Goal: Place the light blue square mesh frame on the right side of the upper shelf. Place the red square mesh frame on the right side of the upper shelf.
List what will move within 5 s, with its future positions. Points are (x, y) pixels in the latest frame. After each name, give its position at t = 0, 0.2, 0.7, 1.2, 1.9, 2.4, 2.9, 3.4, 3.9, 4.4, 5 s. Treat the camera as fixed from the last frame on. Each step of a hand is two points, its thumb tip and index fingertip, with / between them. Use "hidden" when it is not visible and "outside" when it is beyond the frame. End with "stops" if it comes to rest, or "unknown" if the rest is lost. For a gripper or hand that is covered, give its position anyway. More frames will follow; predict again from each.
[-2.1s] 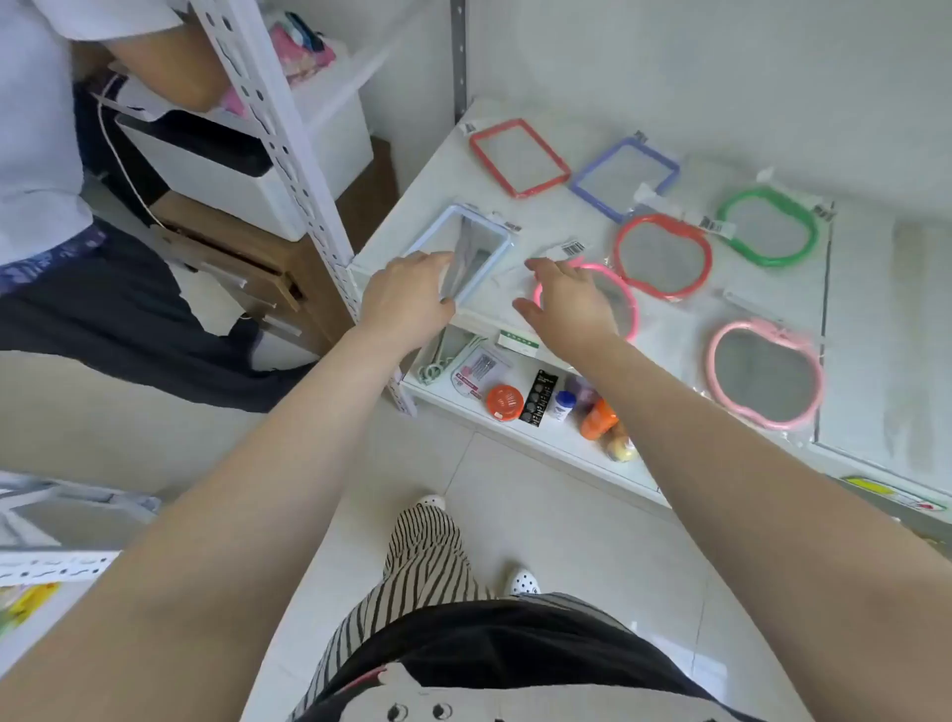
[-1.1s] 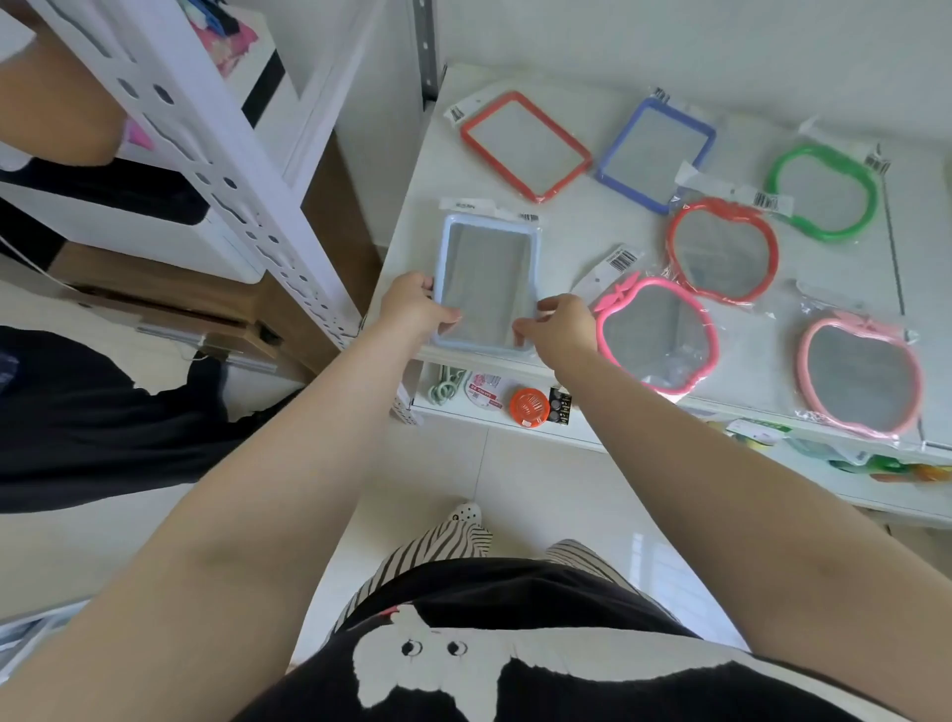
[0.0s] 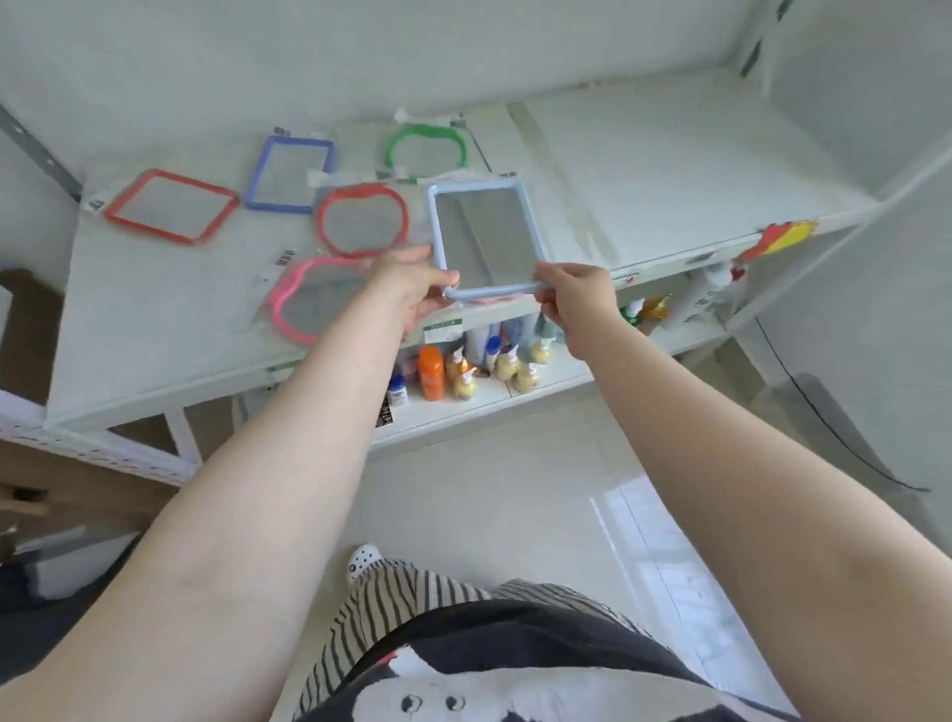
light blue rectangular frame: (488, 238) (637, 263) (815, 241) (876, 191) (856, 131) (822, 80) (781, 80) (760, 99) (755, 102) (770, 94) (770, 94)
left hand: (459, 283)/(441, 251) (599, 305)/(581, 272) (767, 273)/(748, 243) (832, 221)/(810, 198) (839, 162)/(802, 149) (806, 109)/(771, 98) (771, 106)/(744, 100) (754, 117)/(731, 113) (748, 128)/(748, 123) (766, 103)/(741, 91) (714, 168)/(687, 143)
right hand: (538, 269)/(534, 283) (679, 302)/(675, 305) (847, 290)/(841, 294) (906, 234)/(908, 238) (891, 153)/(889, 160) (848, 100)/(854, 103) (809, 92)/(812, 94) (784, 113)/(784, 112) (775, 121)/(776, 118) (801, 92)/(801, 89) (746, 145)/(725, 122)

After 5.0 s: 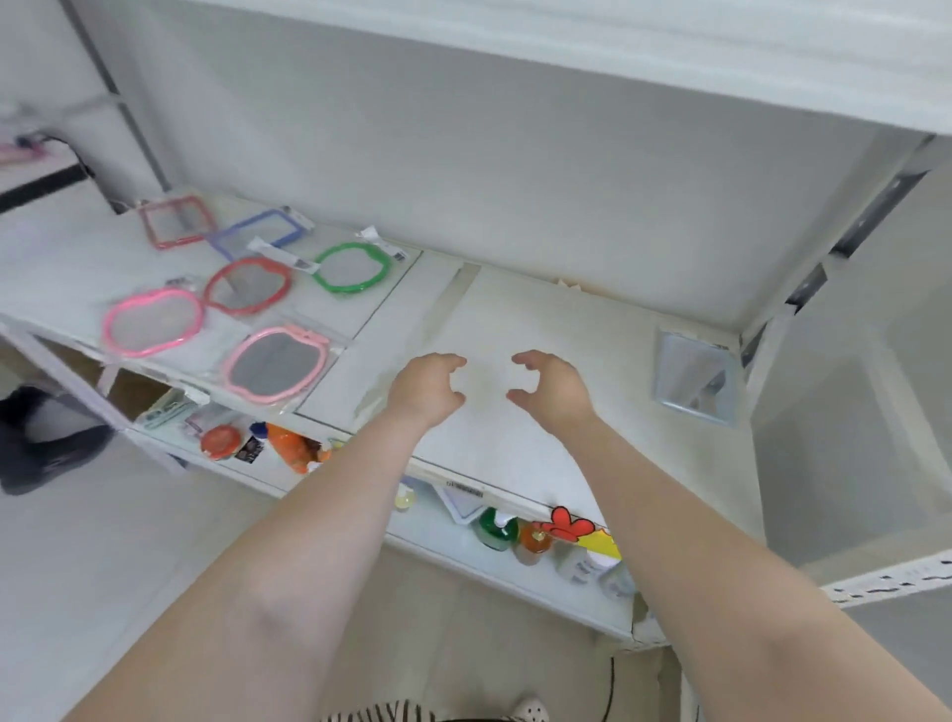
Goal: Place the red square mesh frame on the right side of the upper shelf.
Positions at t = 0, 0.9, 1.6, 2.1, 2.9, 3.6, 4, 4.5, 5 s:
red rectangular frame: (178, 222) (178, 222) (178, 222) (178, 222) (169, 222) (126, 218) (164, 285) (272, 442) (422, 480)
left hand: (458, 393)/(460, 356) (50, 381)/(67, 337) (29, 271)/(45, 244) (90, 243)/(102, 232) (141, 235)/(148, 238) (74, 239)/(96, 230) (117, 306)/(150, 294) (223, 458)/(263, 431) (367, 488)/(400, 458)
right hand: (512, 392)/(515, 360) (141, 369)/(145, 337) (105, 268)/(115, 247) (139, 245)/(156, 230) (186, 227)/(206, 230) (131, 247)/(134, 245) (155, 329)/(145, 326) (262, 511)/(241, 516) (413, 550)/(411, 555)

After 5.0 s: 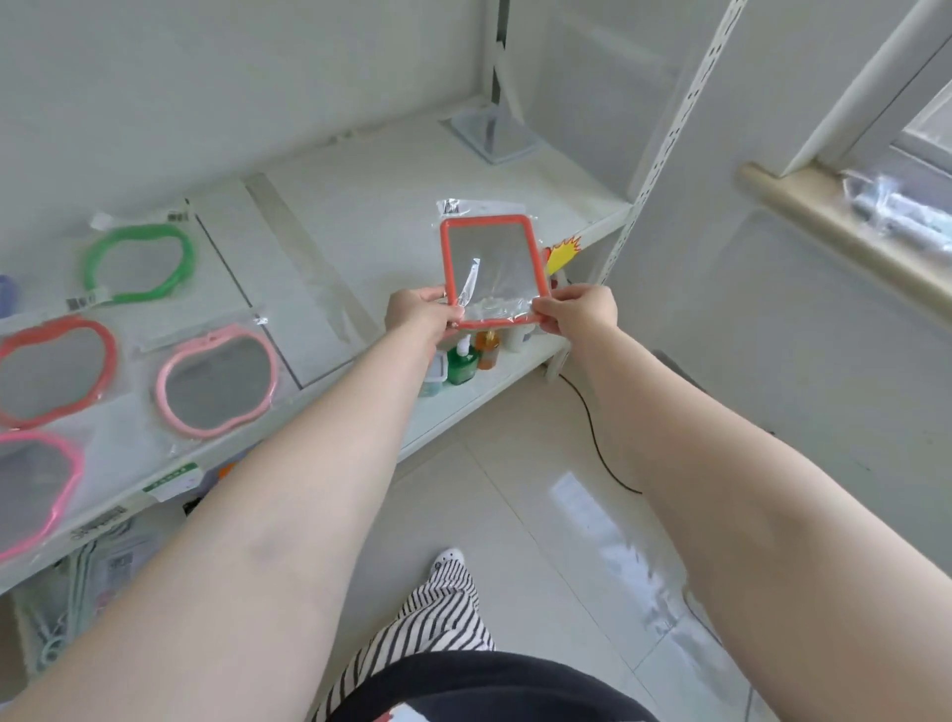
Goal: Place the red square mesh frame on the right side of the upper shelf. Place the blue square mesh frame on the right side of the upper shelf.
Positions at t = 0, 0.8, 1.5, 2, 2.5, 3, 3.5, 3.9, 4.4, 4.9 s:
red rectangular frame: (494, 271) (507, 160) (454, 132) (443, 155) stops
left hand: (463, 319)/(451, 292) (498, 189)/(478, 184) (450, 153)/(432, 150) (436, 173)/(424, 168) (462, 171)/(425, 174) (462, 173)/(426, 171) (462, 169)/(431, 157) (422, 248)/(384, 226) (296, 452)/(254, 416) (104, 534)/(57, 485)
right hand: (534, 305)/(538, 306) (550, 173)/(551, 173) (491, 130)/(498, 126) (478, 156)/(479, 160) (489, 148)/(494, 135) (485, 159)/(492, 158) (490, 156)/(483, 141) (445, 217)/(424, 200) (347, 380)/(320, 358) (207, 441)/(177, 414)

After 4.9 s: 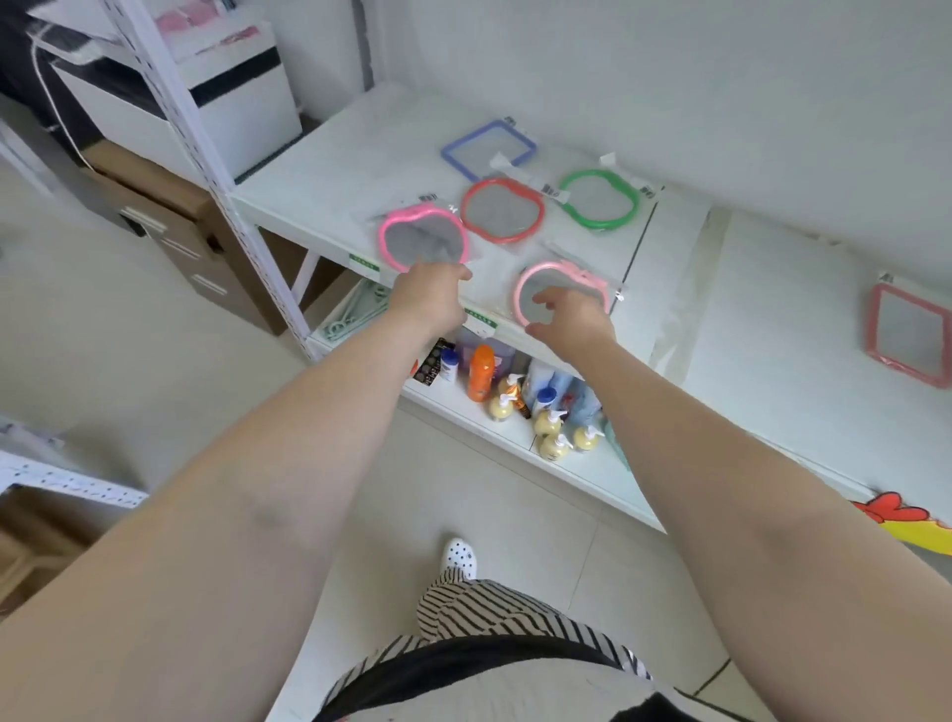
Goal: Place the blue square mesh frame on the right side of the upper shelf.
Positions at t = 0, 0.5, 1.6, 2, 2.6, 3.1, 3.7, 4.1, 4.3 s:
dark blue rectangular frame: (488, 150) (488, 150) (488, 150) (480, 151) (421, 96) (416, 188) (603, 435) (750, 523) (815, 496)
left hand: (453, 309)/(466, 266) (405, 197)/(416, 165) (427, 149)/(434, 144) (444, 153)/(444, 156) (374, 118)/(378, 103) (366, 183)/(386, 171) (538, 426)/(573, 394) (681, 510)/(704, 466) (748, 487)/(763, 449)
right hand: (532, 325)/(537, 295) (476, 216)/(482, 194) (461, 168)/(478, 161) (479, 170)/(484, 176) (423, 133)/(432, 134) (413, 227)/(404, 223) (594, 498)/(599, 511) (763, 598)/(776, 611) (833, 566)/(847, 583)

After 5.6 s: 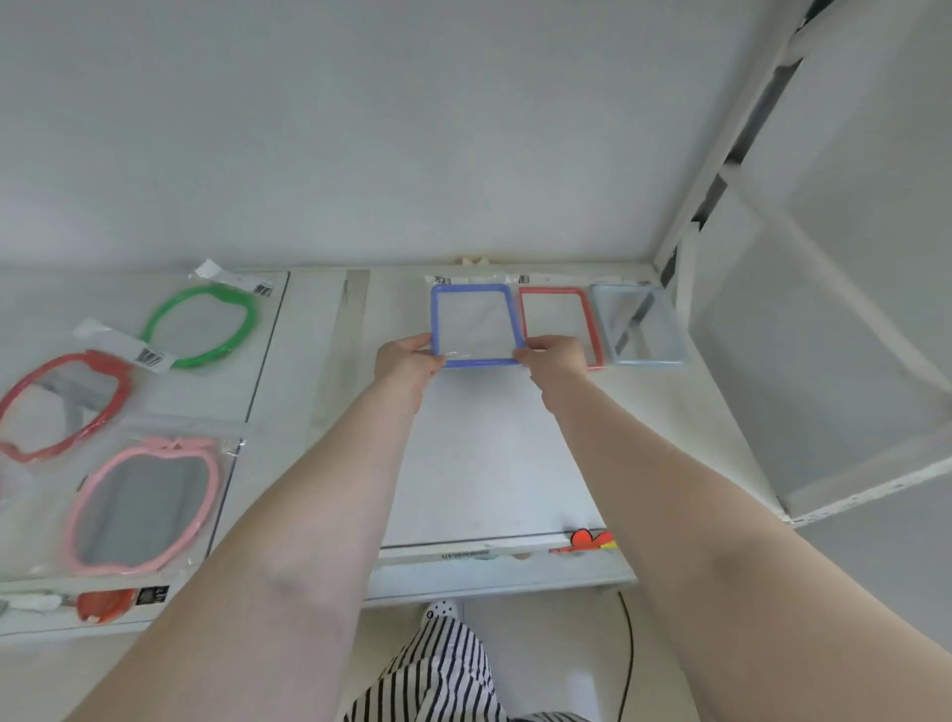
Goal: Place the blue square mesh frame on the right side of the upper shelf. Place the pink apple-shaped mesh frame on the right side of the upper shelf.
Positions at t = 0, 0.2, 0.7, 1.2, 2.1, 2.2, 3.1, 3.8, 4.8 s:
left hand: (446, 363)/(433, 340) (446, 357)/(431, 338) (463, 366)/(434, 346) (486, 365)/(442, 324) (398, 426)/(383, 382) (356, 448)/(342, 400) outside outside outside
right hand: (514, 351)/(524, 342) (513, 348)/(518, 345) (546, 354)/(554, 341) (540, 361)/(558, 354) (474, 408)/(483, 381) (437, 428)/(446, 396) outside outside outside

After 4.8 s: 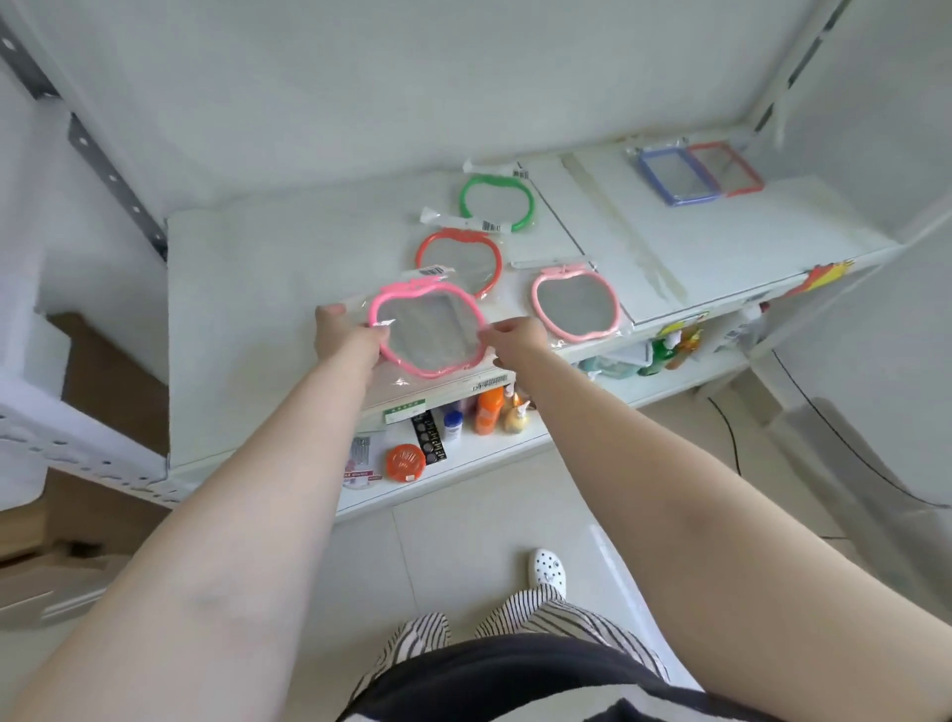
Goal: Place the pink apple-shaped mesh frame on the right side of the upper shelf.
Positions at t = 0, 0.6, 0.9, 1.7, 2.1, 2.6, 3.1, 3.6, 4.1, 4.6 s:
hot pink apple-shaped frame: (428, 327) (648, 328) (779, 338) (917, 278) (892, 229) (841, 210) (818, 217) (825, 214) stops
left hand: (387, 336)/(351, 311) (611, 329)/(604, 304) (750, 346)/(731, 313) (885, 277)/(873, 258) (875, 230)/(862, 215) (839, 214)/(828, 198) (811, 219)/(803, 206) (823, 209)/(796, 202) (829, 223)/(807, 205) (754, 324)/(727, 297)
right hand: (480, 336)/(483, 340) (700, 359)/(708, 351) (846, 368)/(843, 357) outside outside (900, 212)/(890, 209) (876, 219)/(864, 212) (887, 210)/(884, 205) (862, 207)/(844, 194) (783, 287)/(758, 268)

